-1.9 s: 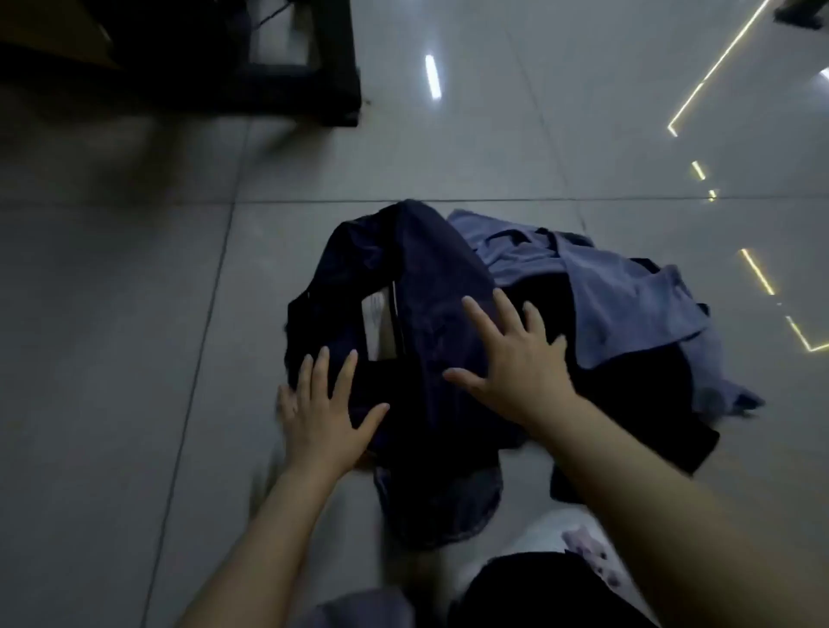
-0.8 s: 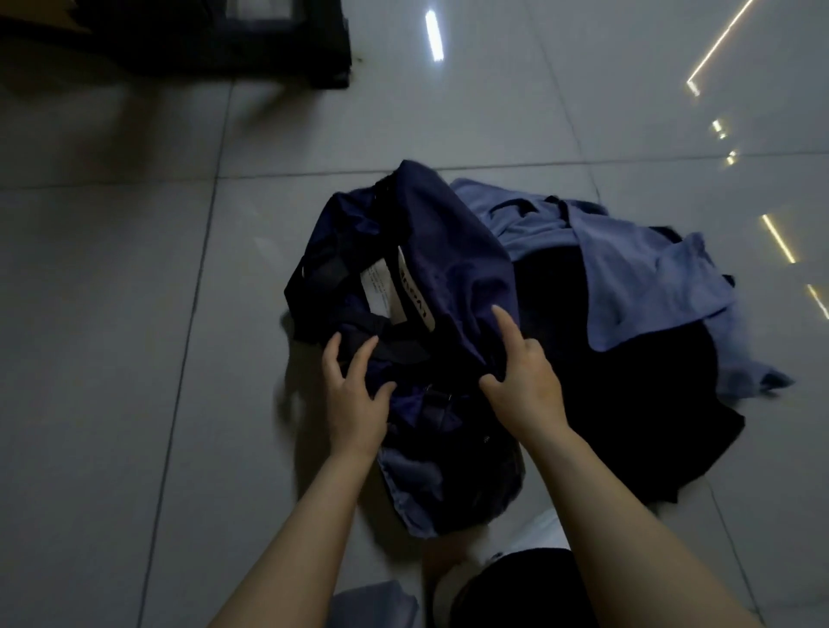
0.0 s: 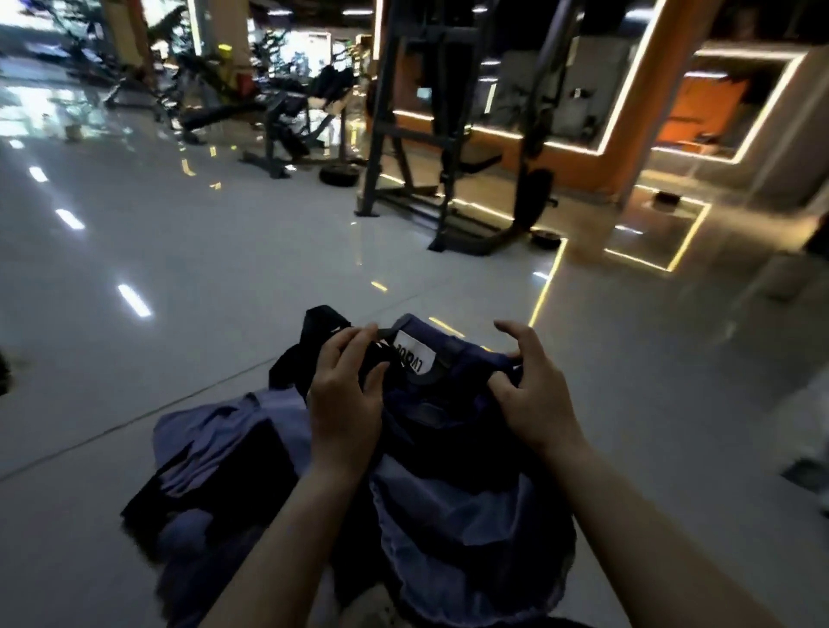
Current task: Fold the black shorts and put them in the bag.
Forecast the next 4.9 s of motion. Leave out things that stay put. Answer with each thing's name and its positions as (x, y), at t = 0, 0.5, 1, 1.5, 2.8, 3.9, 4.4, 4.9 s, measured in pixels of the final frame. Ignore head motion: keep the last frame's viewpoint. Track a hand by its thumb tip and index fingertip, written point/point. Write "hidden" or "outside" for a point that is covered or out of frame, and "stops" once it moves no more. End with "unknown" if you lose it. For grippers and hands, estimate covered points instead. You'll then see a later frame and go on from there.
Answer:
navy duffel bag: (440, 427) (723, 476) (719, 590) (720, 596) (795, 623) (806, 622) (806, 622) hidden
left hand: (379, 366)/(369, 325) (669, 397)/(684, 373) (651, 571)/(668, 544) (646, 581)/(676, 554) outside/(734, 620) (613, 527)/(638, 511) (417, 492)/(424, 474) (342, 447)/(337, 423)
right hand: (497, 376)/(491, 324) (814, 463)/(821, 413) outside outside outside (659, 552)/(685, 522) (495, 484)/(488, 442) (432, 484)/(424, 444)

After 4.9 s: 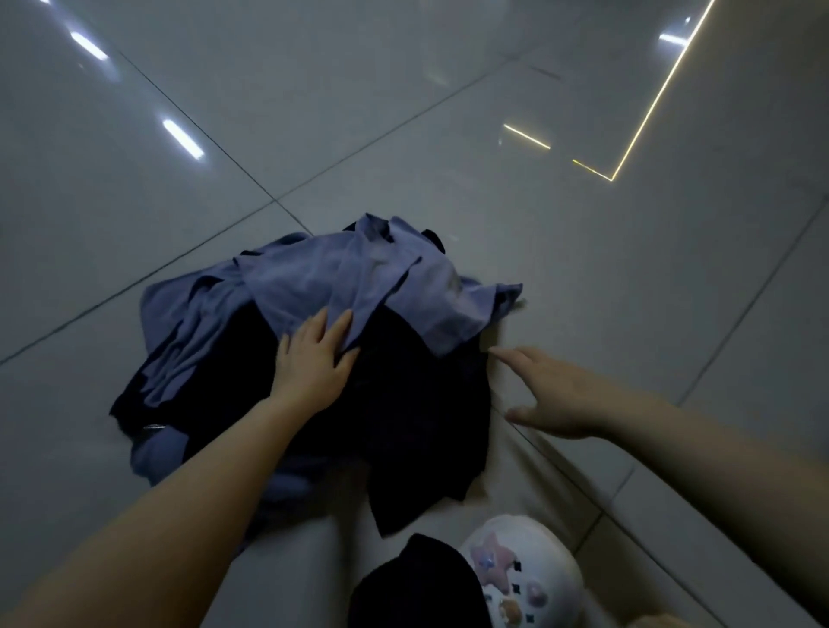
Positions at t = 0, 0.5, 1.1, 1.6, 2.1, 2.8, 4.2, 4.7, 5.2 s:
long black garment: (389, 401) (389, 401) (397, 401) (443, 330) (472, 322) (433, 340) (326, 301) (304, 303) (422, 290)
blue-purple shirt: (330, 285) (324, 281) (268, 283) (268, 283) (268, 283) (283, 286) (338, 389) (338, 389) (322, 380)
left hand: (353, 344)/(344, 306) (333, 326)/(341, 306) (364, 373)/(358, 326) (323, 338)/(301, 298) (392, 410)/(395, 326) (345, 350)/(337, 359) (248, 341)/(241, 283) (406, 331)/(412, 298) (352, 278)/(347, 281)
right hand: (498, 410)/(485, 340) (467, 378)/(469, 315) (441, 387)/(448, 388) (552, 238)/(552, 238) (606, 215)/(607, 223) (481, 316)/(483, 315) (474, 344)/(485, 344) (452, 388)/(468, 372) (601, 243)/(599, 232)

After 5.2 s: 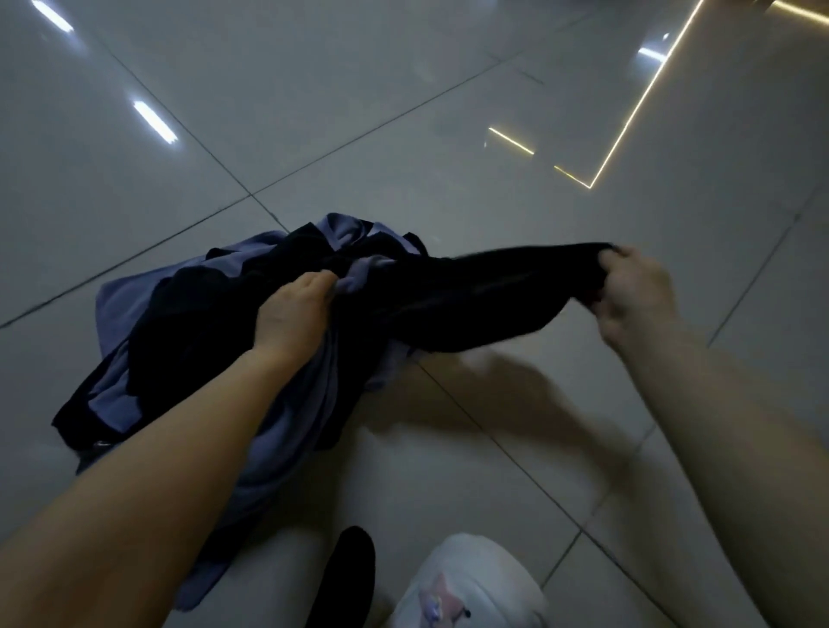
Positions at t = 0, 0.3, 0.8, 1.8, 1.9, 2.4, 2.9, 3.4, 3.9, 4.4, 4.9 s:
long black garment: (408, 300) (413, 321) (388, 335) (274, 295) (263, 295) (283, 314) (95, 343) (160, 351) stops
blue-purple shirt: (298, 395) (299, 390) (270, 430) (270, 430) (270, 430) (270, 430) (246, 353) (270, 298) stops
black water bottle: hidden hidden hidden (414, 276) (414, 276) (414, 276) (414, 276) (393, 301) (405, 303) (622, 367) hidden
left hand: (333, 284)/(329, 287) (296, 275)/(298, 272) (307, 299)/(287, 269) (309, 307)/(253, 212) (280, 295)/(201, 209) (304, 320)/(310, 279) outside (183, 378)/(146, 347) (337, 325)/(334, 273) (419, 350)/(421, 316) outside
right hand: (593, 259)/(592, 248) (653, 310)/(649, 309) (592, 352)/(605, 370) (263, 263)/(251, 247) (260, 267)/(258, 254) (436, 331)/(459, 311) (334, 296)/(347, 263) (394, 288)/(416, 280) (374, 318)/(432, 309) (599, 376)/(662, 333) unknown

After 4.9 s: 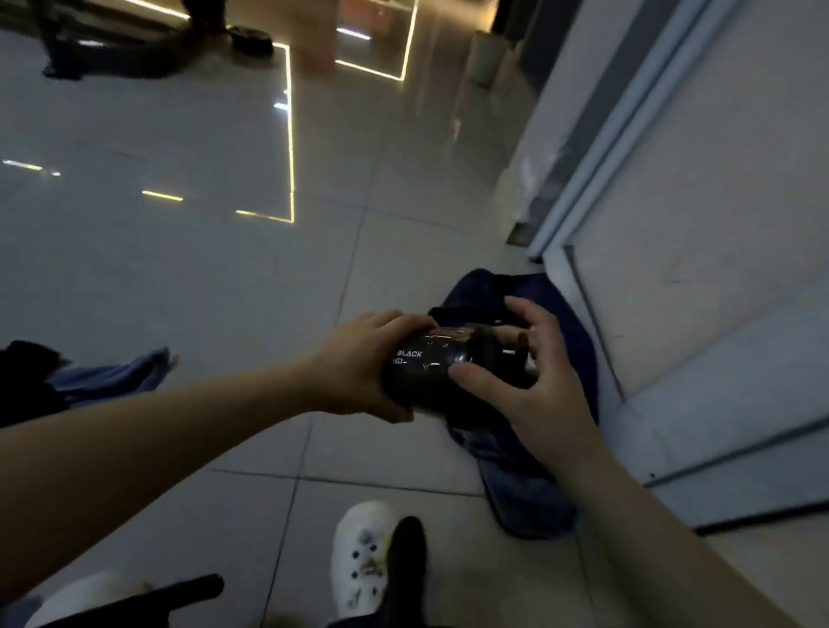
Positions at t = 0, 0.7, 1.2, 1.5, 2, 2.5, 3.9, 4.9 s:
black shorts: (19, 452) (19, 452) (19, 452) (19, 452) (19, 452) (19, 452) (105, 378) (30, 391)
blue-purple shirt: (104, 378) (104, 378) (104, 378) (104, 378) (104, 378) (104, 378) outside outside
black water bottle: (453, 369) outside outside outside hidden hidden hidden hidden
left hand: (412, 421)/(437, 324) (615, 593)/(624, 537) (622, 591)/(614, 550) (585, 535)/(578, 498) (143, 439)/(152, 415) outside outside outside
right hand: (446, 378)/(494, 297) outside/(703, 618) outside (621, 610)/(673, 566) (236, 420)/(251, 382) (21, 424)/(48, 382) (110, 317)/(106, 309) outside

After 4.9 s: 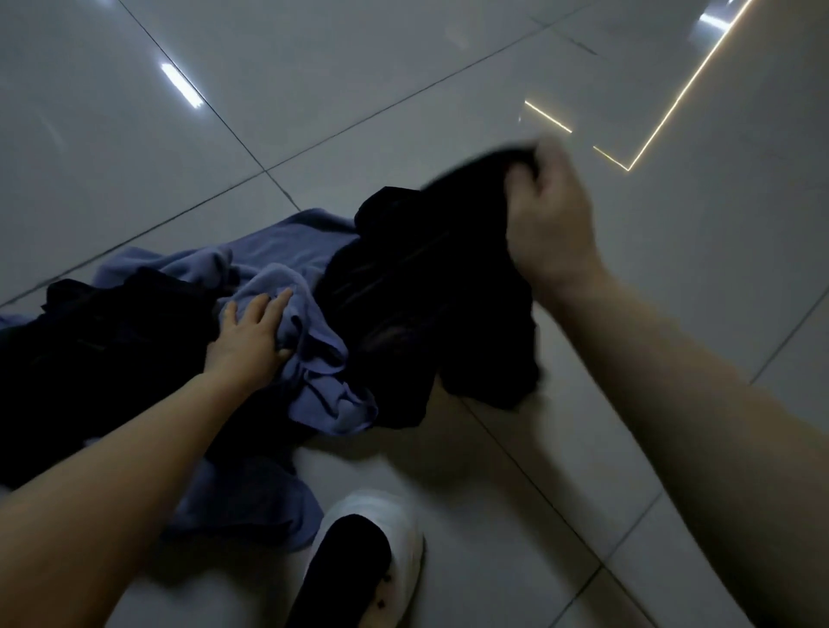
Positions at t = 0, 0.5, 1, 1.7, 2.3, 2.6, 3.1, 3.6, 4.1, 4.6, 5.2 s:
black shorts: (440, 298) (624, 321) (666, 446) hidden outside outside outside outside outside (669, 481) outside
blue-purple shirt: (285, 324) (281, 324) (275, 331) (208, 344) stops
left hand: (292, 347)/(284, 292) (264, 335)/(248, 286) (353, 332)/(340, 279) unknown
right hand: (514, 160)/(500, 165) outside outside unknown

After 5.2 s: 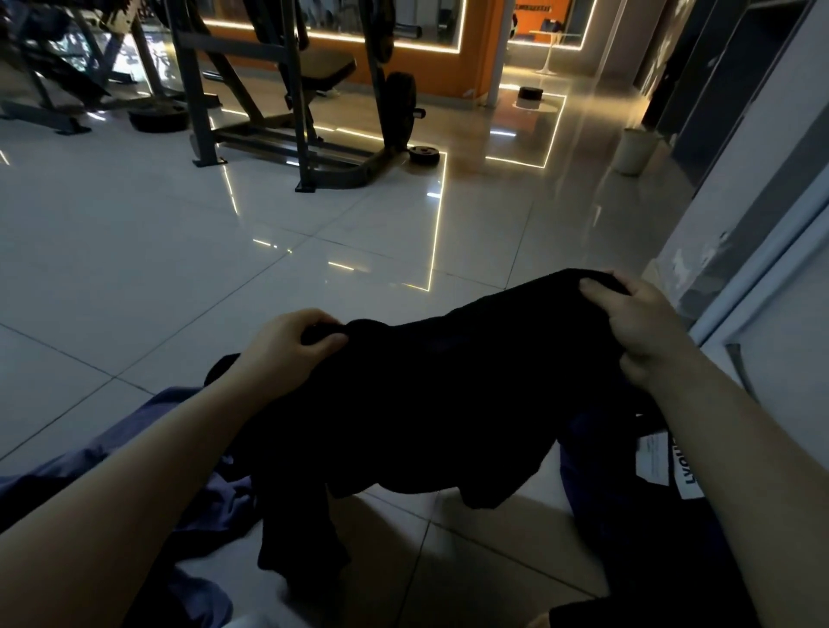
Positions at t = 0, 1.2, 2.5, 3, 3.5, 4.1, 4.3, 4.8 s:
black shorts: (434, 401) (449, 418) (440, 438) (432, 418) (457, 427) (458, 415) (431, 417) (437, 425)
left hand: (342, 335)/(345, 333) (414, 324)/(412, 309) (444, 333)/(461, 316) (414, 302)/(430, 297) (439, 314)/(446, 309) (451, 307)/(454, 287) (438, 305)/(438, 285) (455, 317)/(460, 297)
right hand: (574, 280)/(570, 284) (485, 296)/(487, 302) (458, 321)/(467, 321) (475, 313)/(467, 310) (491, 318)/(486, 316) (496, 330)/(491, 321) (518, 326)/(512, 328) (498, 338)/(491, 336)

